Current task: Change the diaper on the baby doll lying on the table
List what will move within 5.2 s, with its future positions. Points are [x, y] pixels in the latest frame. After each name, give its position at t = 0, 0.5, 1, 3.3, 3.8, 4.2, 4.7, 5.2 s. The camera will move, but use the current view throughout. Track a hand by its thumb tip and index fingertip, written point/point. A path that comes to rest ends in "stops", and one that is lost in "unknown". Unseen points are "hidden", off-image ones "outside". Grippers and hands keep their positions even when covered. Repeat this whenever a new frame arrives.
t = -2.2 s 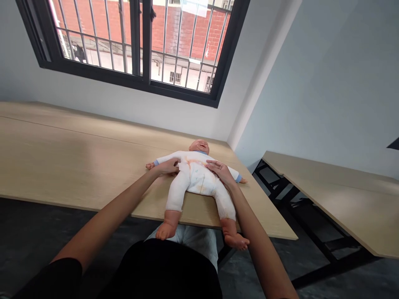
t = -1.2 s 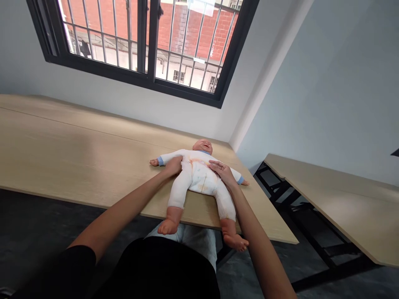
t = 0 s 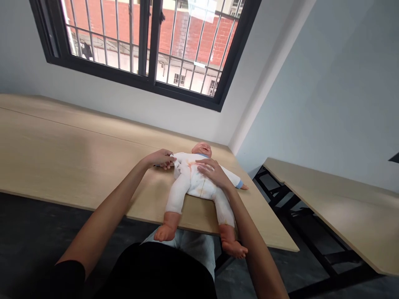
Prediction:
left hand: [179, 161]/[172, 163] [190, 165]/[182, 167] [197, 163]/[195, 170] unknown
right hand: [198, 166]/[195, 162] [176, 174]/[182, 169] [195, 164]/[202, 145] unknown

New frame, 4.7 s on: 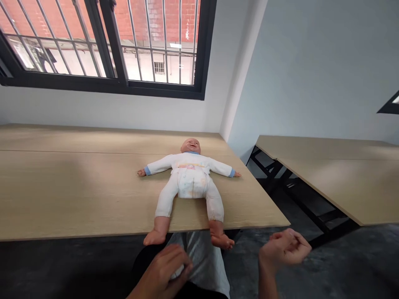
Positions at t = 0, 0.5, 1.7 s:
left hand: [188, 265]/[189, 275] [180, 199]/[186, 178] [180, 179]/[179, 173]
right hand: [288, 230]/[291, 235] [262, 215]/[262, 220] [208, 178]/[210, 178]

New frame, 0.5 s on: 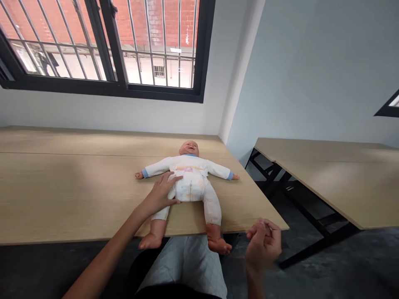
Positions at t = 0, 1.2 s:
left hand: [178, 202]/[183, 181] [177, 182]/[176, 176]
right hand: [259, 219]/[260, 224] [206, 181]/[207, 182]

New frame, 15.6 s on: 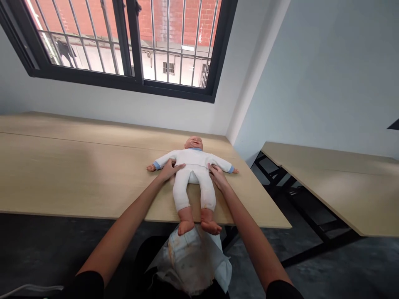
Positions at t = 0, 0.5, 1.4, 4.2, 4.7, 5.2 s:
white printed diaper: [192, 259] [192, 259] [192, 259] [210, 246] [235, 257] [213, 235]

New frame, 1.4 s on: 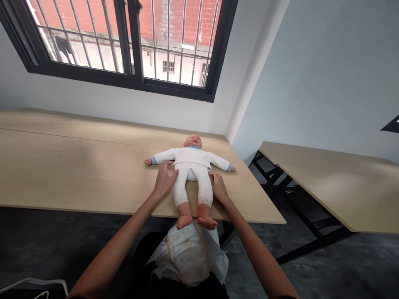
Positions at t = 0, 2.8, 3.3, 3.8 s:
white printed diaper: [189, 252] [207, 238] [231, 248] [211, 228]
left hand: [177, 171]/[174, 166] [199, 247]/[205, 232] [213, 260]/[214, 251] [177, 199]/[177, 197]

